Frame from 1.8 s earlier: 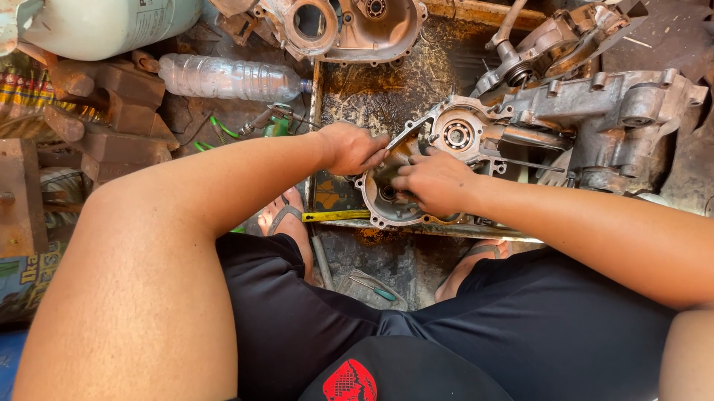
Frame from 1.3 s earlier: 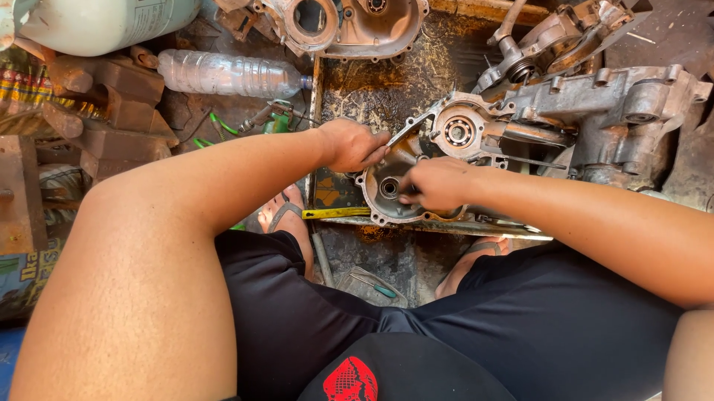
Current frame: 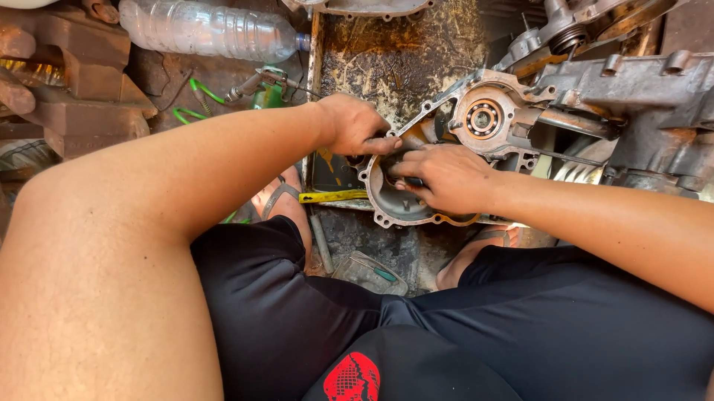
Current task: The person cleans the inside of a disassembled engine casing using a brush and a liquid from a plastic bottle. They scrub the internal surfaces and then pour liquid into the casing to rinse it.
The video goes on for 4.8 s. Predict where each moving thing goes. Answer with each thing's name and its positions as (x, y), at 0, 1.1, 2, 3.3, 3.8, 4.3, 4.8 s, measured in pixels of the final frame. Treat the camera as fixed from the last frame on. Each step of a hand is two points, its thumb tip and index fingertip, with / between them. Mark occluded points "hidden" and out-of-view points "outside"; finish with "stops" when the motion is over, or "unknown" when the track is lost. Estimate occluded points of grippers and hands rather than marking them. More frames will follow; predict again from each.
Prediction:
small black-handled brush: (411, 182) (428, 188) (434, 185) (437, 186) (441, 194) (451, 178) (445, 193)
left hand: (397, 143)/(371, 144) (406, 145)/(366, 140) (392, 152)/(391, 133) (392, 152)/(384, 138) stops
right hand: (401, 189)/(402, 182) (425, 202)/(435, 198) (420, 194)/(417, 195) (432, 191)/(452, 197) (433, 200)/(453, 206) (441, 187)/(453, 193) (436, 203)/(453, 210)

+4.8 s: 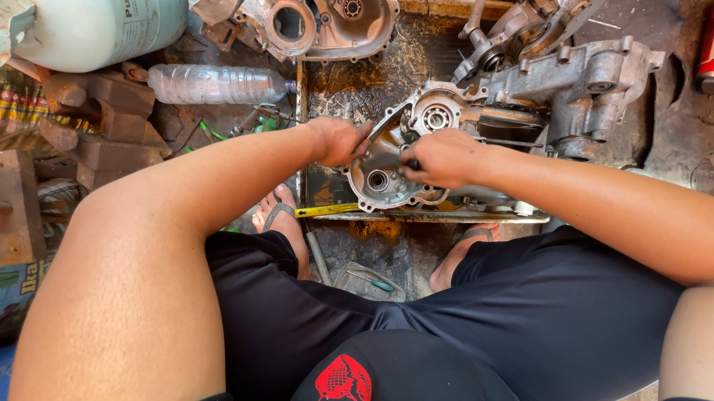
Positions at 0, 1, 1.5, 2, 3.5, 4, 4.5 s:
small black-handled brush: (412, 164) (416, 137) (413, 155) (447, 145) (385, 159) (382, 138) (391, 139)
long metal engine casing half with bearing: (456, 126) (457, 116) (454, 123) (440, 112) (444, 112) (446, 113) (448, 116)
left hand: (366, 146)/(360, 139) (367, 145)/(363, 139) (368, 148)/(364, 140) (379, 125)/(360, 125) (396, 108)/(394, 105) (397, 110)/(387, 116) (398, 109)/(386, 115)
right hand: (405, 172)/(421, 178) (405, 144)/(405, 145) (401, 159)/(398, 163) (435, 154)/(438, 152) (377, 157)/(374, 162) (374, 138)/(369, 139) (384, 139)/(377, 139)

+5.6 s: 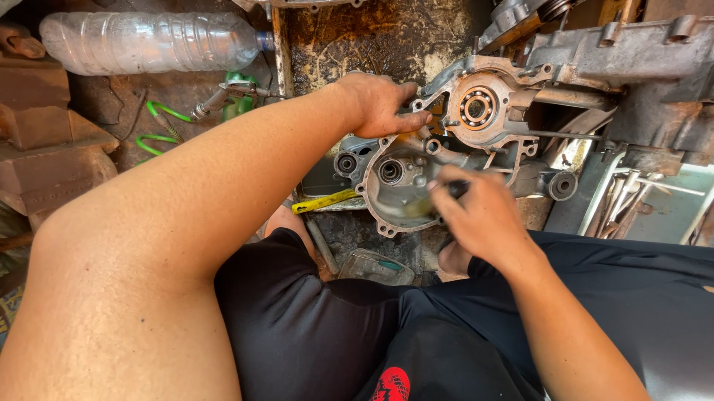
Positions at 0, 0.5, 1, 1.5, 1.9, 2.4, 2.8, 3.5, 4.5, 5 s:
small black-handled brush: (444, 194) (442, 192) (421, 189) (412, 194) (420, 196) (444, 178) (449, 176) (442, 192) (440, 200) (453, 192)
long metal engine casing half with bearing: (493, 125) (493, 126) (491, 126) (493, 125) (493, 126) (493, 124) (493, 127) (500, 128) (499, 125) (500, 142)
right hand: (432, 186)/(434, 197) (432, 183)/(434, 188) (410, 189)/(408, 173) (404, 200)/(400, 190) (410, 195)/(401, 187) (429, 178)/(426, 169) (440, 178)/(436, 163) (434, 194)/(438, 200) (417, 198)/(413, 177) (442, 197)/(435, 173)

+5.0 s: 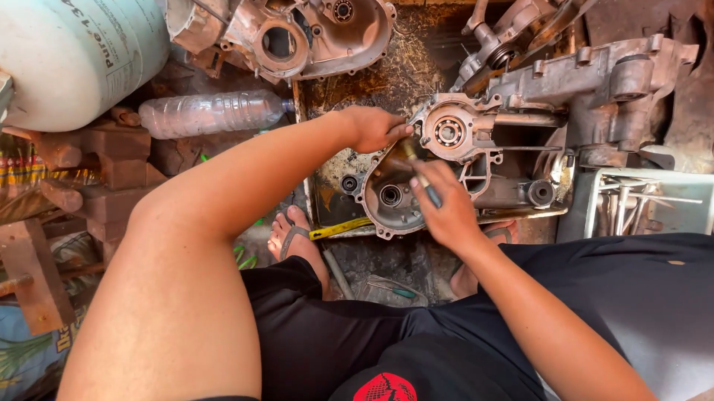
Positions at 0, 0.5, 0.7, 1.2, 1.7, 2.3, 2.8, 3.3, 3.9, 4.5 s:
small black-handled brush: (423, 178) (406, 203) (427, 160) (401, 206) (426, 176) (416, 186) (410, 193) (399, 206) (409, 193) (394, 223)
left hand: (411, 126)/(395, 134) (411, 134)/(394, 122) (410, 134)/(392, 117) (412, 128)/(379, 119) (411, 127)/(375, 118) stops
right hand: (414, 182)/(408, 167) (387, 199)/(376, 192) (422, 156)/(412, 147) (385, 200)/(372, 196) (413, 172)/(404, 166) (402, 178)/(394, 170) (398, 187)/(391, 180) (391, 203)/(379, 201) (399, 194)/(396, 188) (379, 221)/(375, 221)

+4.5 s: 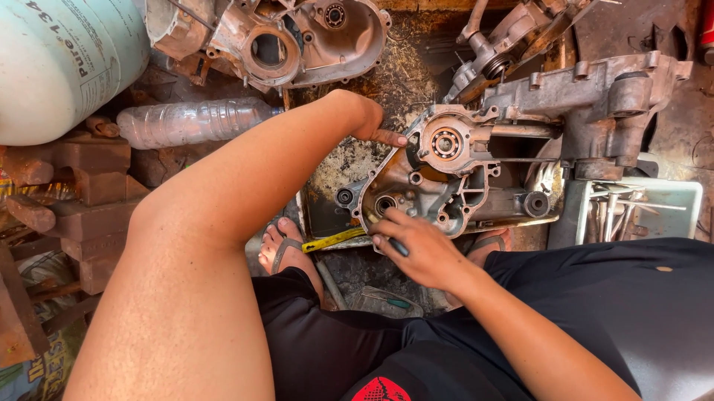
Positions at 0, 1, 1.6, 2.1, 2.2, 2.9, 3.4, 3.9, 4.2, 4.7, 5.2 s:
small black-handled brush: (393, 242) (405, 204) (406, 203) (424, 206) (444, 206) (440, 217) (444, 203) (457, 188) (468, 191) (455, 197) (459, 197)
left hand: (409, 141)/(367, 128) (410, 143)/(362, 130) (409, 141)/(362, 129) (405, 150)/(363, 130) (401, 154)/(364, 132) (400, 170)/(371, 151) (395, 170)/(370, 140) (399, 171)/(367, 144) (400, 163)/(378, 146) (396, 166)/(378, 148) (392, 168)/(377, 152)
right hand: (377, 240)/(373, 240) (393, 211)/(389, 203) (391, 204)/(386, 197) (407, 221)/(403, 210) (431, 220)/(428, 216) (431, 229)/(432, 221) (432, 213)/(436, 208) (445, 189)/(441, 183) (455, 192)/(463, 192) (446, 201)/(440, 191) (448, 199)/(442, 194)

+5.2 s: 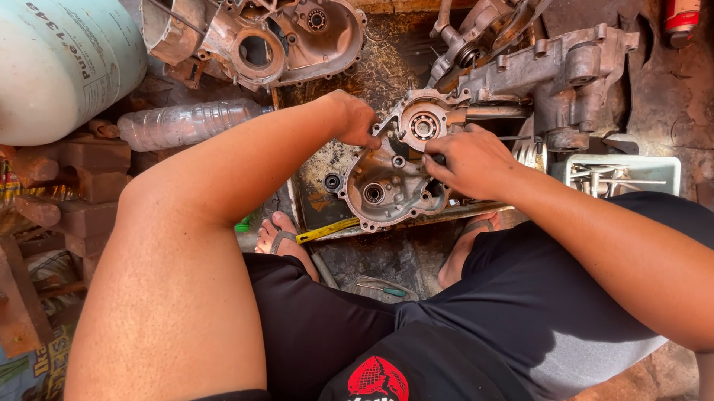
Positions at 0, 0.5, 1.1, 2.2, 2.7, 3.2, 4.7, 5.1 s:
small black-handled brush: (435, 159) (428, 164) (424, 164) (409, 179) (403, 165) (392, 198) (395, 179) (401, 173)
left hand: (377, 146)/(362, 135) (377, 144)/(363, 135) (376, 146)/(362, 135) (376, 147)/(361, 136) (378, 143)/(373, 123) stops
right hand: (424, 160)/(420, 159) (420, 169)/(424, 171) (417, 169)/(418, 167) (398, 184)/(396, 175) (401, 176)/(402, 173) (393, 206)/(390, 203) (396, 193)/(395, 189) (399, 180)/(394, 177)

